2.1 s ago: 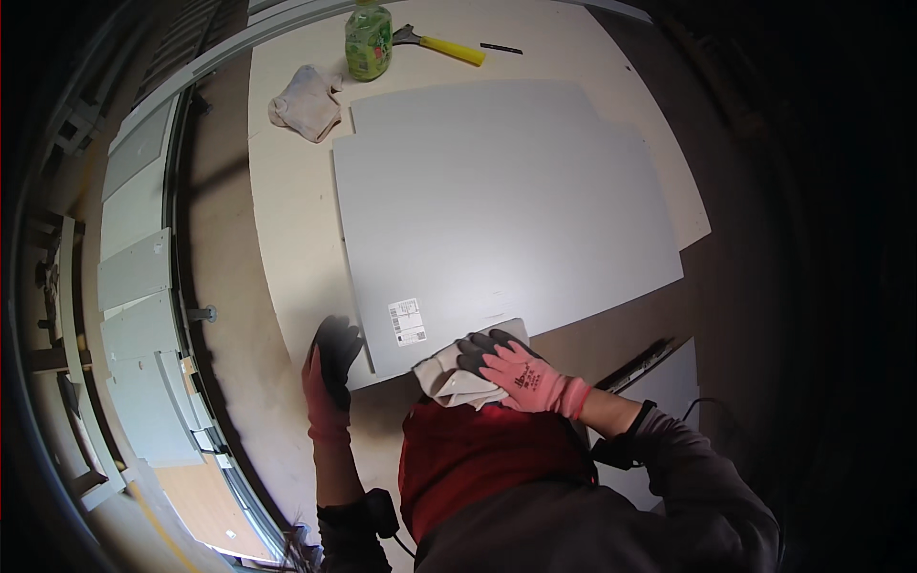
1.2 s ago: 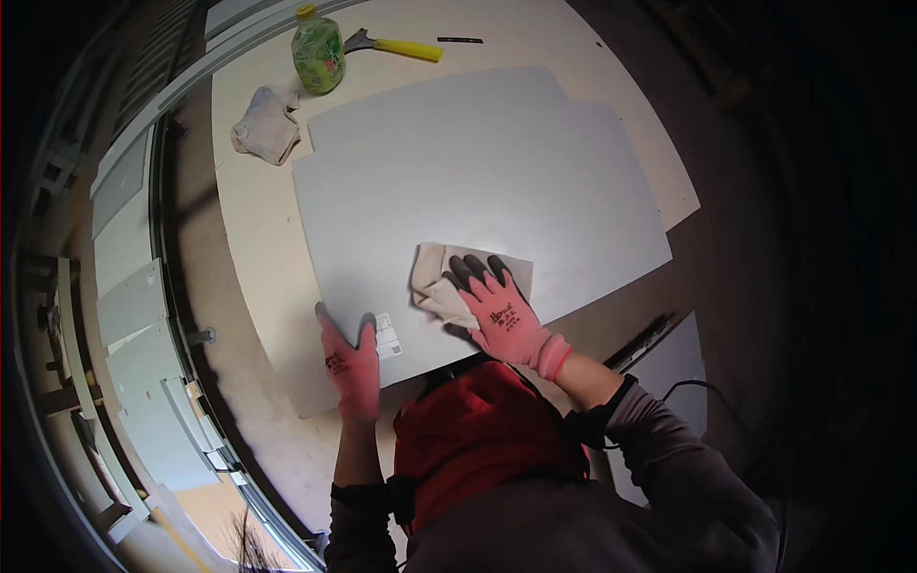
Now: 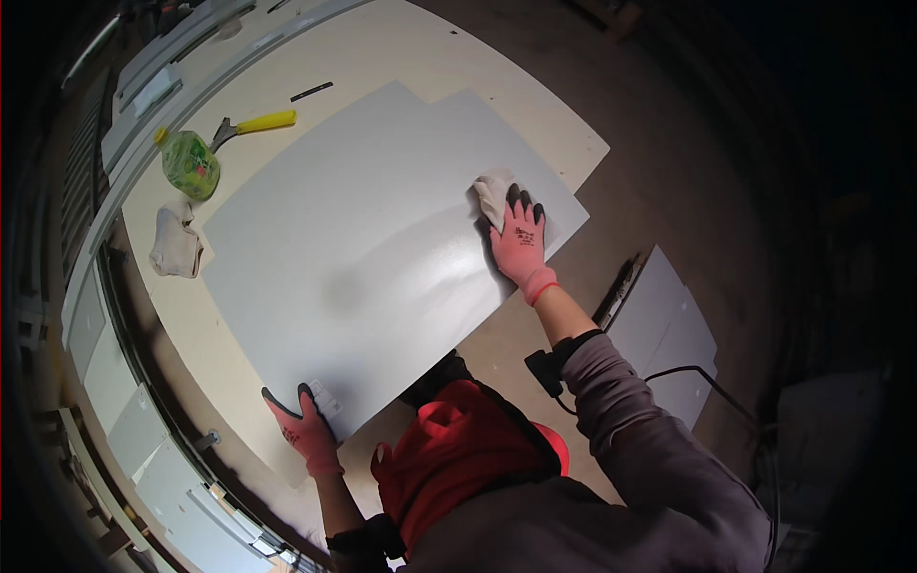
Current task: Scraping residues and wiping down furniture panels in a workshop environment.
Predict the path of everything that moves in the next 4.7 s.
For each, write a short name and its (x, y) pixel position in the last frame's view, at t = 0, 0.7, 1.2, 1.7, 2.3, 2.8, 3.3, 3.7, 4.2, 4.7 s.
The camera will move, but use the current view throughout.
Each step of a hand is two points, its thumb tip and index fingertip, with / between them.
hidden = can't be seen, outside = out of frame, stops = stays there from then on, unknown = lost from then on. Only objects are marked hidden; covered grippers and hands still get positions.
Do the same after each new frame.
off-white wiping cloth: (494, 201) (418, 192) (368, 405) (567, 191) (530, 187) (546, 215) (456, 98) (407, 112) (488, 119) (490, 131)
left hand: (300, 393)/(267, 389) (299, 392)/(266, 389) (299, 385)/(269, 381) (304, 388)/(273, 384) (301, 386)/(267, 383) (270, 388)/(268, 386) (272, 379)/(266, 385) (278, 385)/(267, 390) (274, 381)/(265, 388) (270, 387)/(260, 397)
right hand: (478, 236)/(494, 208) (415, 226)/(426, 195) (397, 437)/(375, 406) (550, 226)/(565, 204) (529, 221)/(537, 196) (565, 239)/(567, 209) (448, 128)/(454, 106) (412, 133)/(415, 110) (502, 154)/(498, 126) (509, 156)/(500, 126)

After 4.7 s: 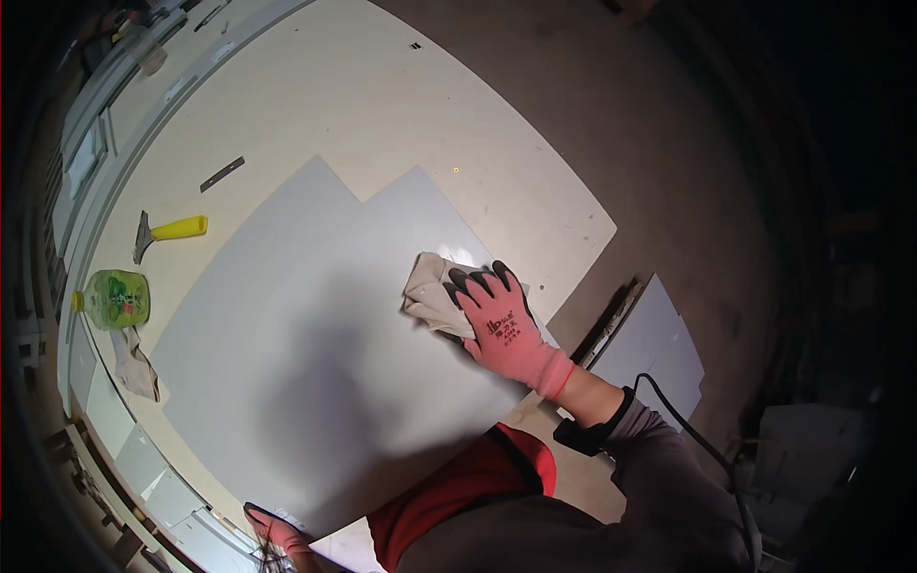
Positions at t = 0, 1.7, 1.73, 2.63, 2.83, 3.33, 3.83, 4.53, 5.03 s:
off-white wiping cloth: (440, 294) (388, 164) (387, 166) (464, 269) (504, 319) (241, 340) (600, 412) (61, 277) (99, 303)
left hand: (248, 507)/(242, 504) (249, 510)/(243, 508) (248, 510)/(242, 507) (234, 511)/(239, 500) (208, 505)/(208, 492) (183, 494)/(175, 474) (192, 511)/(183, 493) (215, 566)/(207, 554) (183, 557)/(174, 543)
right hand: (462, 336)/(456, 288) (378, 203)/(390, 164) (377, 198)/(393, 160) (436, 326)/(463, 294) (465, 375)/(495, 350) (240, 401)/(229, 363) (626, 429)/(610, 403) (65, 354)/(44, 330) (107, 415)/(66, 381)

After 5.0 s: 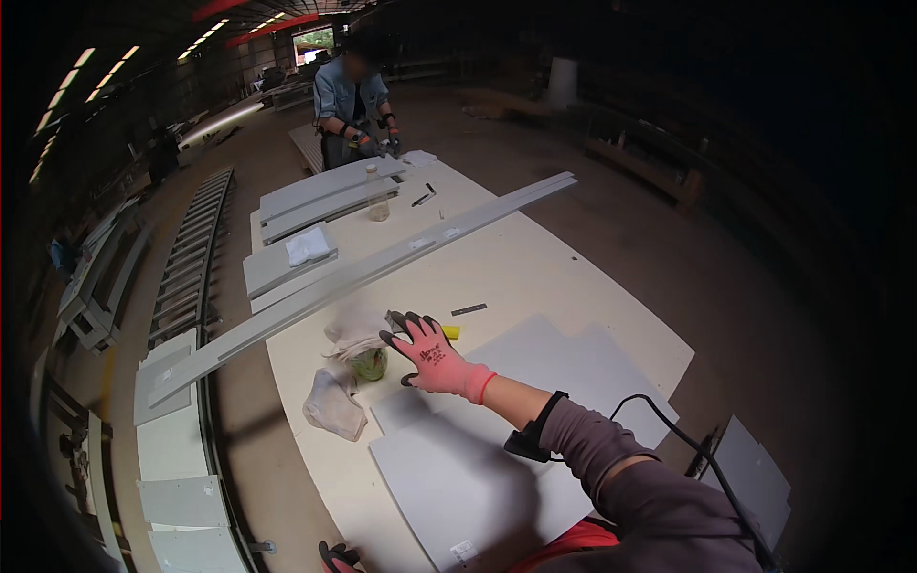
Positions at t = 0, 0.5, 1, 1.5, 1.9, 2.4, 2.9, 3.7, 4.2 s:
thin metal scraper blade: (431, 188) (431, 188) (431, 188) (431, 188) (431, 188) (431, 188) (431, 188) (435, 184) (459, 179)
left hand: (335, 557)/(323, 544) (590, 435)/(583, 418) (723, 346)/(718, 336) (676, 300)/(662, 292) (683, 298)/(669, 291) (671, 283)/(660, 282) (633, 236)/(624, 237) (526, 172)/(517, 170) (446, 161)/(438, 157)
right hand: (407, 379)/(390, 336) (715, 424)/(729, 397) (766, 399)/(772, 383) (742, 366)/(741, 362) (738, 322)/(734, 320) (663, 230)/(658, 231) (597, 194)/(588, 196) (448, 161)/(444, 151) (466, 158)/(465, 147)

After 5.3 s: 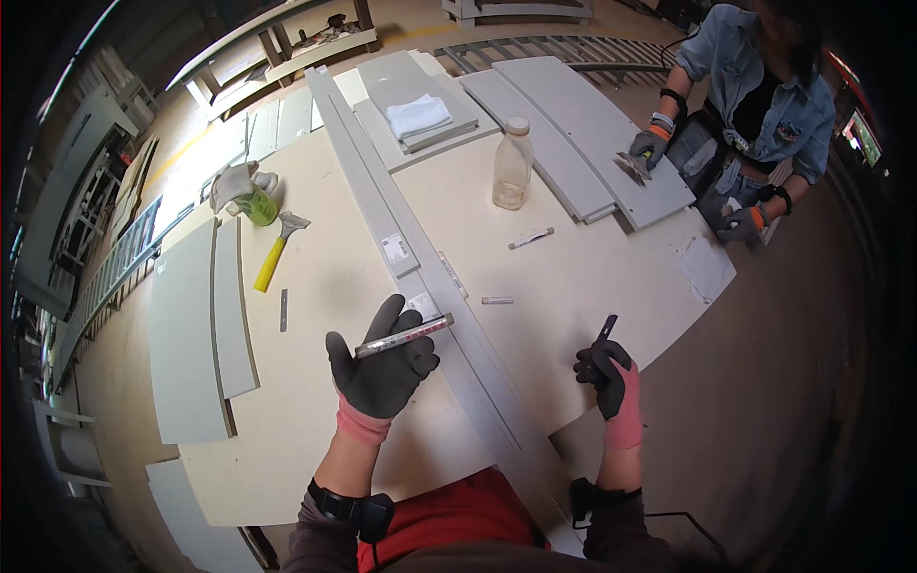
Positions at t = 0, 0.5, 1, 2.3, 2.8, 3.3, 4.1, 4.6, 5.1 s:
thin metal scraper blade: (605, 334) (285, 469) (232, 546) (213, 551) (234, 512) (548, 374) (473, 363) (419, 353) hidden
black marker pen: (405, 337) (252, 520) outside (187, 560) (289, 515) (488, 372) (510, 368) (522, 366) (522, 366)
gray touch-up crayon stick: (532, 238) (532, 238) (532, 238) (532, 238) (532, 238) (532, 238) (534, 328) (342, 391) (253, 530)
left hand: (326, 331)/(397, 297) (212, 563)/(194, 534) outside outside/(177, 570) (228, 549)/(230, 536) (304, 423)/(318, 404) (508, 324)/(515, 298) (276, 396)/(292, 375) (189, 557)/(189, 550)
right hand: (601, 352)/(592, 348) (230, 543)/(231, 536) outside outside (217, 560)/(211, 548) (518, 396)/(513, 389) (533, 345)/(528, 336) (362, 399)/(357, 374) (206, 561)/(191, 548)

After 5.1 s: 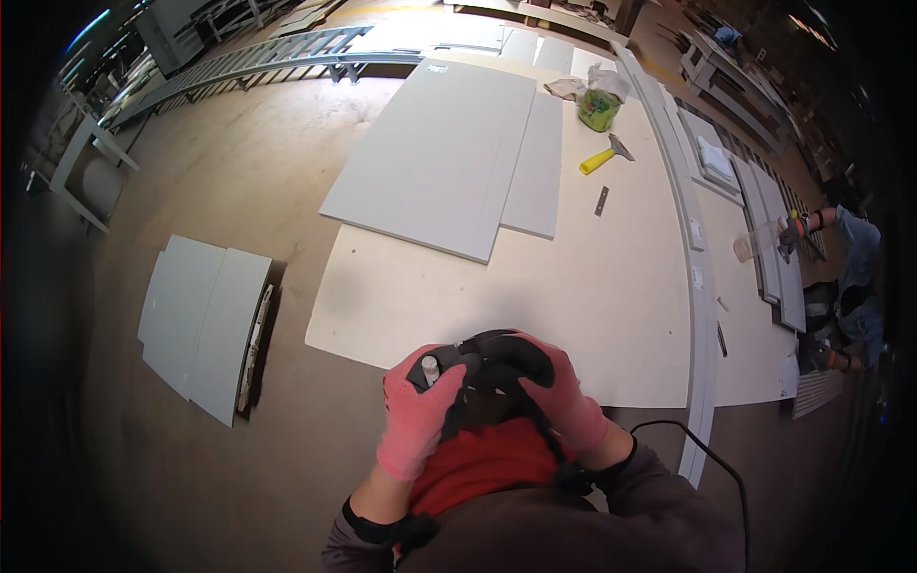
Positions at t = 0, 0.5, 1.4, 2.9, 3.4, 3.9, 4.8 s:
thin metal scraper blade: hidden hidden (293, 151) (311, 146) hidden hidden (314, 145)
gray touch-up crayon stick: (430, 370) (308, 398) (291, 207) (342, 165) (318, 170) (312, 162) (331, 149)
left hand: (460, 369)/(460, 355) (247, 373)/(254, 365) (291, 148)/(298, 155) (335, 119)/(341, 132) (309, 146)/(313, 161) (307, 142)/(311, 156) (326, 132)/(331, 144)
right hand: (507, 383)/(486, 350) (268, 356)/(257, 343) (306, 134)/(313, 148) (307, 143)/(319, 147) (289, 153)/(298, 164) (288, 145)/(295, 152) (307, 138)/(311, 145)

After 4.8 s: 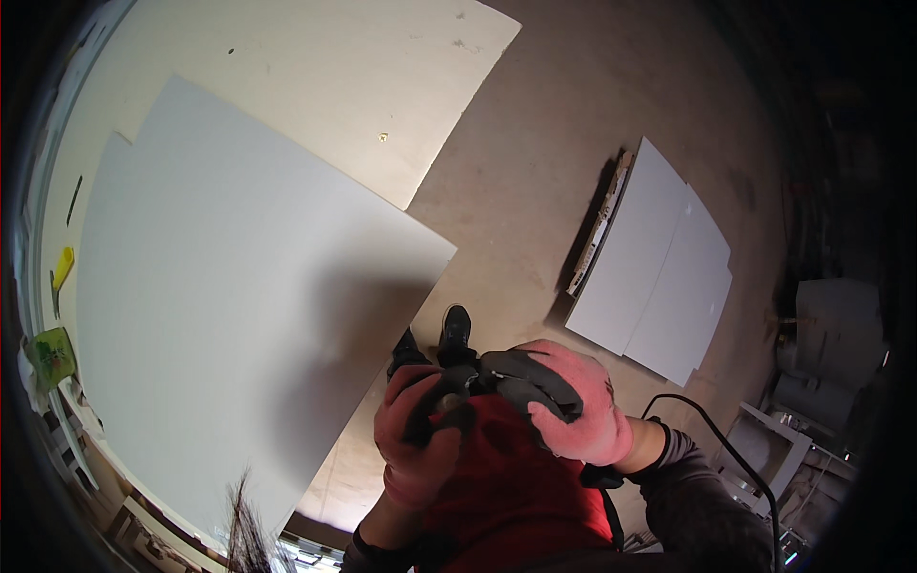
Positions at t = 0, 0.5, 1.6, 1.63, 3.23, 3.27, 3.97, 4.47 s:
thin metal scraper blade: (499, 375) (460, 255) (461, 251) (460, 250) (451, 249) stops
gray touch-up crayon stick: (450, 404) (403, 419) (394, 400) stops
left hand: (453, 421)/(441, 377) (393, 443)/(401, 380) (381, 434)/(404, 369) (381, 433)/(403, 369) (379, 425)/(404, 372) stops
right hand: (519, 407)/(511, 374) (471, 271)/(445, 266) (468, 289)/(448, 274) (467, 287)/(448, 271) (454, 290)/(459, 245) (454, 290)/(459, 245) (454, 291)/(461, 246) (456, 294)/(461, 222)

